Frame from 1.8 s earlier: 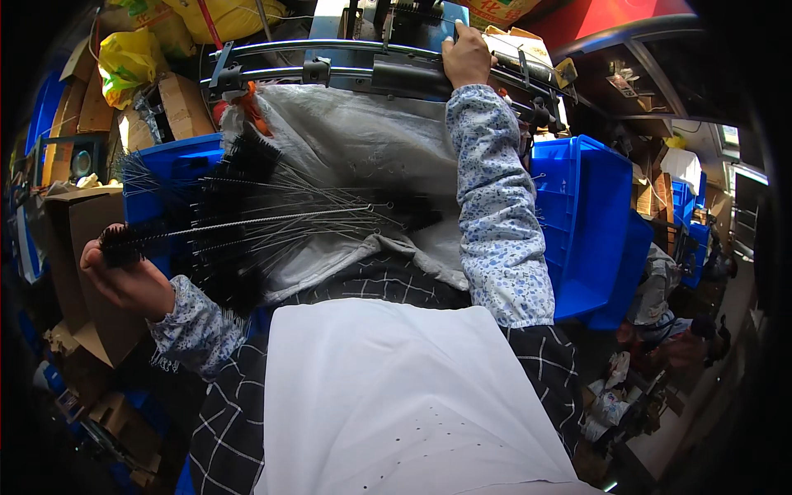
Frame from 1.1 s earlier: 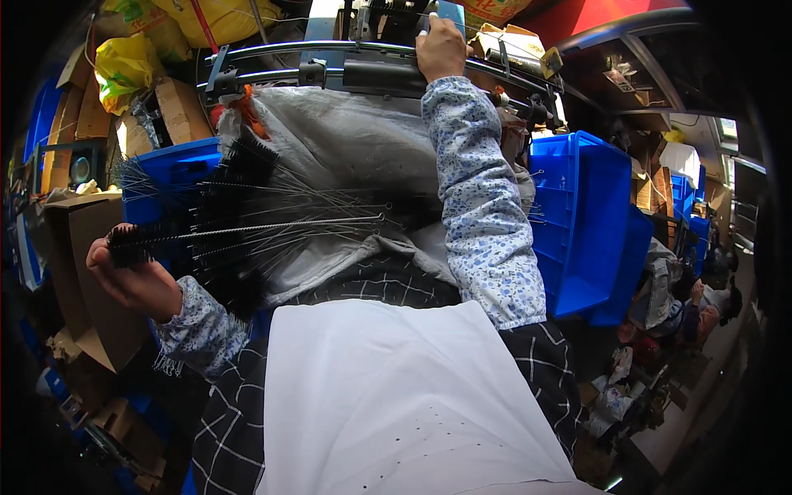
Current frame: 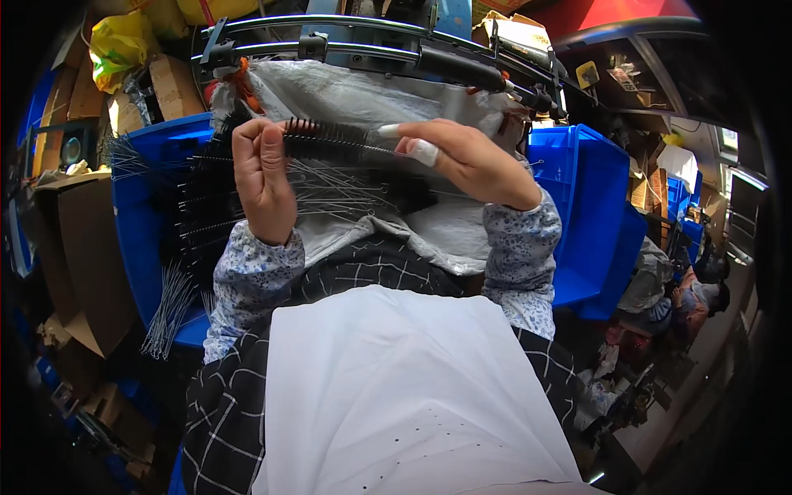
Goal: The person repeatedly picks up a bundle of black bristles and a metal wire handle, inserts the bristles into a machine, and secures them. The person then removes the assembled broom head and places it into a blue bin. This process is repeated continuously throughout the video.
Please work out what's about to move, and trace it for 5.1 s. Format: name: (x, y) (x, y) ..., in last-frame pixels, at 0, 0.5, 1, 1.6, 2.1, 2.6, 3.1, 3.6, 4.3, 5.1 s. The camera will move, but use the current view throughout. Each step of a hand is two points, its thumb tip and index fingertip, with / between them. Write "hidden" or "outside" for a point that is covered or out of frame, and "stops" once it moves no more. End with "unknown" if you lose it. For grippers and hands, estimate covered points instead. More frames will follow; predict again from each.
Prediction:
black bottle brush with wire handle: (346, 141) (466, 14) (462, 10) (460, 2) outside outside (457, 3) (481, 78) hidden hidden
black bottle brush with wire handle: hidden (228, 161) (217, 163) (178, 161) (80, 251) (201, 191) (195, 187) (228, 152) (465, 15) (457, 4)
black bottle brush with wire handle: hidden hidden hidden hidden hidden hidden hidden hidden (212, 203) (190, 189)
machine's sliding carriage with black grip: (460, 67) (460, 67) (460, 67) (454, 65) (420, 59) (368, 51) (453, 63) (459, 66) stops
left hand: (270, 135)/(279, 131) (195, 157)/(196, 160) (171, 156)/(176, 161) (122, 164)/(131, 150) (38, 281)/(40, 257) (133, 184)/(144, 165) (128, 182)/(139, 167) (164, 136)/(178, 127) (173, 208)/(173, 209) (142, 195)/(150, 192)
right hand: (414, 154)/(400, 131) (478, 22)/(481, 15) (477, 20)/(475, 10) (483, 33)/(497, 20) (458, 21)/(469, 8) (413, 10)/outside (483, 27)/(491, 18) (529, 103)/(523, 92) (479, 25)/(480, 18) (476, 15)/(466, 0)

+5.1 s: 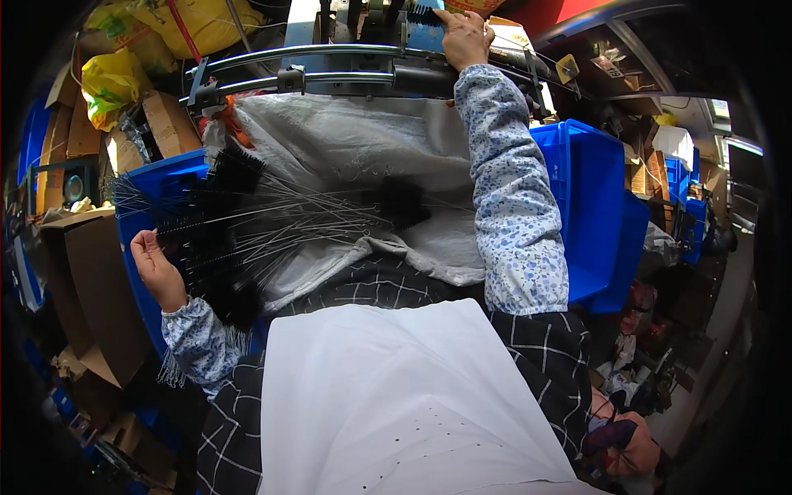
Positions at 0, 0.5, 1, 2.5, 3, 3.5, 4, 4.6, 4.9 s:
black bottle brush with wire handle: (428, 16) (430, 11) (401, 12) (465, 35) hidden hidden hidden hidden hidden
black bottle brush with wire handle: (192, 225) (112, 277) (120, 287) (203, 198) (346, 120) (432, 23) (430, 16) (410, 12) (401, 8)
black bottle brush with wire handle: hidden hidden hidden hidden hidden hidden (217, 202) (148, 228) (82, 289)
machine's sliding carriage with black grip: (429, 79) (424, 80) (392, 76) (435, 80) (435, 80) (435, 80) (435, 80) (402, 78) (394, 78)
left hand: (147, 234)/(154, 230) (85, 277)/(79, 277) (89, 285)/(85, 286) (139, 207)/(144, 191) (228, 179)/(235, 165) (185, 199)/(188, 198) (188, 202)/(191, 203) (106, 233)/(111, 225) (62, 296)/(56, 294)
right hand: (448, 25)/(437, 11) (453, 41)/(466, 24) (427, 35)/(438, 17) (508, 50)/(503, 44) (365, 122)/(362, 108) (444, 30)/(442, 20) (449, 29)/(445, 9) (435, 33)/(447, 17) (430, 33)/(440, 17)

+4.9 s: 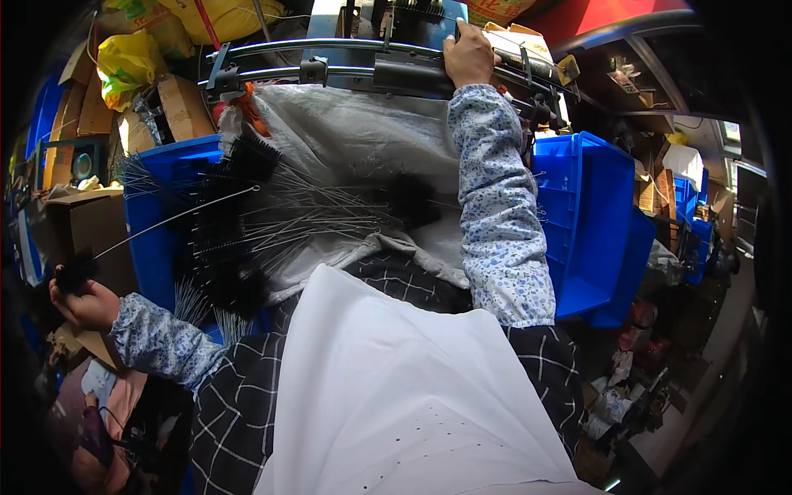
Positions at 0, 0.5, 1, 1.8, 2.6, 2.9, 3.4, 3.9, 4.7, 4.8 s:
black bottle brush with wire handle: (423, 10) (390, 4) (443, 18) hidden hidden hidden hidden hidden hidden hidden
black bottle brush with wire handle: (87, 264) (122, 238) (132, 229) (296, 158) (457, 27) (454, 25) (455, 18) (451, 14) (420, 6) (409, 6)
black bottle brush with wire handle: hidden hidden hidden hidden hidden hidden (209, 204) (124, 231) (102, 264) (102, 265)
machine's sliding carriage with black grip: (412, 78) (366, 72) (438, 78) (455, 84) (455, 84) (455, 84) (455, 84) (450, 85) (411, 75) (398, 74)
left hand: (66, 269)/(59, 267) (97, 234)/(82, 233) (94, 245)/(89, 230) (241, 152)/(251, 143) (192, 212)/(193, 209) (196, 213)/(197, 215) (173, 205)/(178, 210) (95, 241)/(92, 233) (82, 261)/(69, 266) (82, 261)/(70, 266)
right hand: (450, 36)/(461, 21) (410, 28)/(420, 13) (468, 43)/(476, 27) (445, 151)/(430, 135) (468, 36)/(469, 26) (467, 34)/(467, 24) (469, 32)/(461, 16) (480, 48)/(492, 32) (448, 36)/(458, 22) (436, 35)/(447, 22)

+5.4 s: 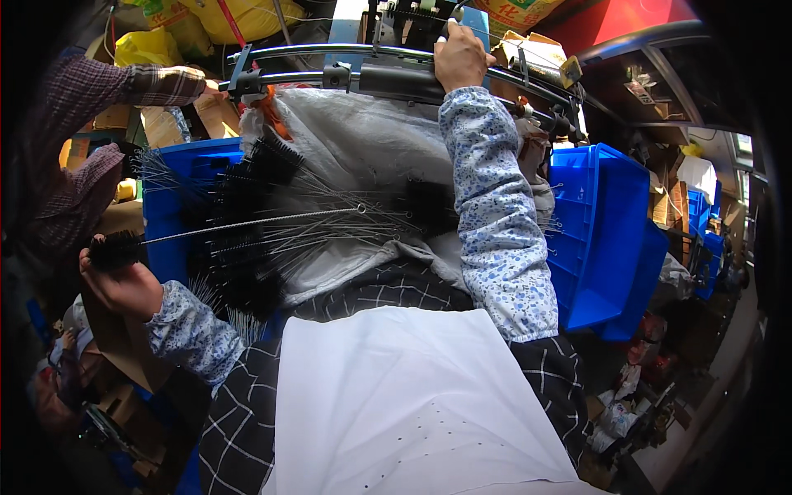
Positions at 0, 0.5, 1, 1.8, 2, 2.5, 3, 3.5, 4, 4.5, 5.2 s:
black bottle brush with wire handle: (421, 12) (484, 30) (474, 131) hidden hidden hidden hidden hidden hidden hidden hidden
black bottle brush with wire handle: (129, 246) (147, 222) (244, 171) (470, 36) (469, 35) (469, 33) (477, 30) (456, 25) (441, 19) (415, 13) (425, 16)
black bottle brush with wire handle: hidden hidden hidden hidden hidden (212, 209) (158, 214) (107, 264) stops
machine's sliding carriage with black grip: (400, 83) (484, 95) (472, 95) (472, 95) (472, 95) (472, 95) (471, 96) (451, 90) (432, 84) (395, 81) (406, 83)
left hand: (108, 241)/(93, 242) (126, 225)/(110, 221) (180, 170)/(188, 157) (216, 213)/(216, 218) (210, 216)/(210, 224) (174, 205)/(180, 213) (128, 217)/(134, 209) (82, 258)/(79, 260) (86, 257)/(82, 259) stops
right hand: (439, 41)/(452, 24) (520, 51)/(522, 45) (539, 135)/(529, 118) (481, 43)/(482, 32) (482, 45)/(478, 32) (481, 43)/(476, 31) (503, 56)/(520, 38) (482, 52)/(494, 33) (465, 43)/(478, 25) (437, 37)/(447, 19) (445, 40)/(457, 22)

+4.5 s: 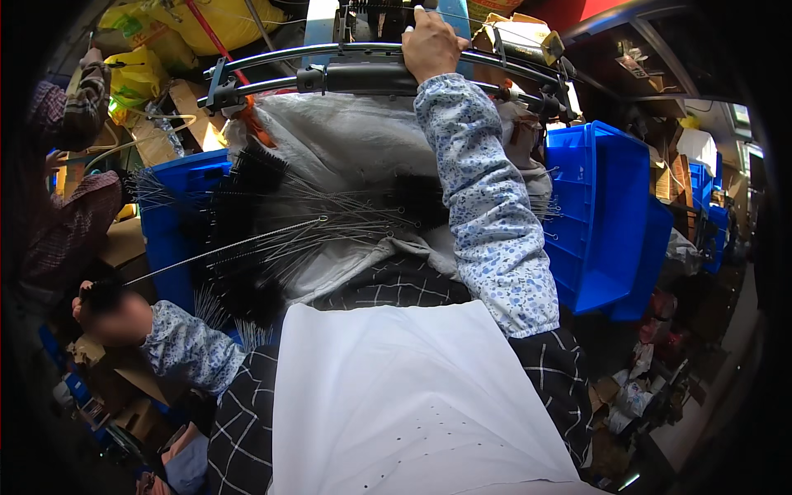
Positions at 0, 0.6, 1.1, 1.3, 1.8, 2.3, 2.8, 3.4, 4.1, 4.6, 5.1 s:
black bottle brush with wire handle: (386, 6) (398, 8) (455, 13) (467, 16) hidden hidden hidden hidden hidden hidden hidden
black bottle brush with wire handle: (111, 291) (115, 292) (142, 241) (182, 207) (342, 186) (451, 22) (458, 21) (462, 15) (457, 17) (437, 12) (404, 2)
black bottle brush with wire handle: hidden hidden hidden hidden hidden hidden hidden hidden (125, 257) (117, 278) (117, 280)
machine's sliding carriage with black grip: (368, 79) (379, 81) (455, 83) (451, 84) (451, 84) (451, 84) (451, 84) (451, 84) (448, 83) (433, 77) (395, 76)
left hand: (90, 282)/(86, 283) (92, 282)/(87, 285) (109, 248)/(105, 237) (127, 217)/(132, 203) (287, 188)/(297, 177) (204, 204)/(208, 202) (211, 202)/(211, 210) (189, 201)/(194, 205) (89, 278)/(94, 268) (86, 294)/(85, 280) (92, 291)/(86, 283)
right hand: (412, 28)/(421, 8) (421, 30)/(432, 10) (500, 24)/(504, 18) (517, 32)/(514, 26) (368, 191)/(361, 174) (463, 30)/(466, 20) (475, 29)/(472, 17) (481, 27)/(471, 10) (489, 43)/(497, 27) (465, 38)/(476, 20) (434, 32)/(441, 15)

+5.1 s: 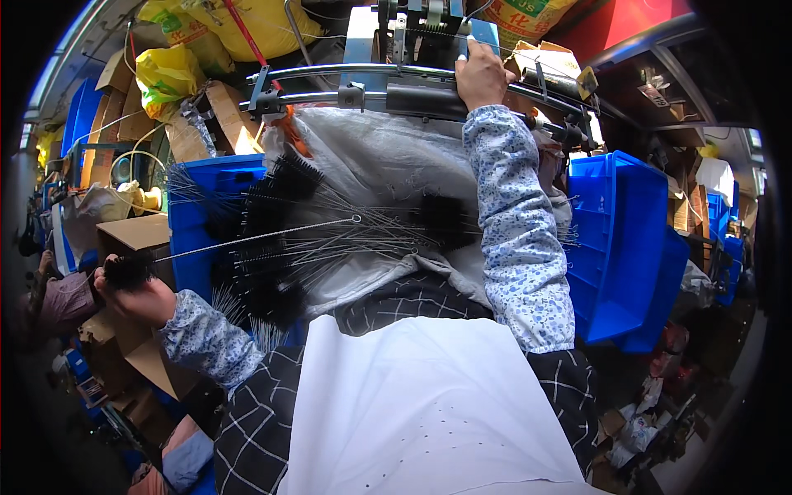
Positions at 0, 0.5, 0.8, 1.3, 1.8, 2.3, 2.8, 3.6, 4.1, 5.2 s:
black bottle brush with wire handle: (436, 27) (434, 30) (485, 42) (499, 45) (513, 133) hidden hidden hidden hidden hidden
black bottle brush with wire handle: (139, 266) (147, 261) (155, 258) (163, 260) (175, 250) (349, 255) (363, 239) (361, 242) (356, 253) (353, 260)
machine's sliding carriage with black grip: (426, 100) (417, 101) (476, 104) (476, 114) stops
left hand: (112, 272)/(107, 264) (106, 280)/(111, 258) (116, 274)/(119, 259) (120, 275)/(127, 264) (134, 263)/(145, 251) (310, 239)/(319, 236) (358, 262)/(339, 239) (364, 240)/(370, 217) stops
right hand: (462, 58)/(470, 42) (457, 56)/(465, 42) (508, 66)/(514, 50) (531, 56)/(533, 47) (564, 156)/(557, 147) (373, 262)/(365, 265) (373, 249)/(368, 244) (369, 255)/(362, 243) (366, 265)/(358, 257) (362, 271)/(354, 264)

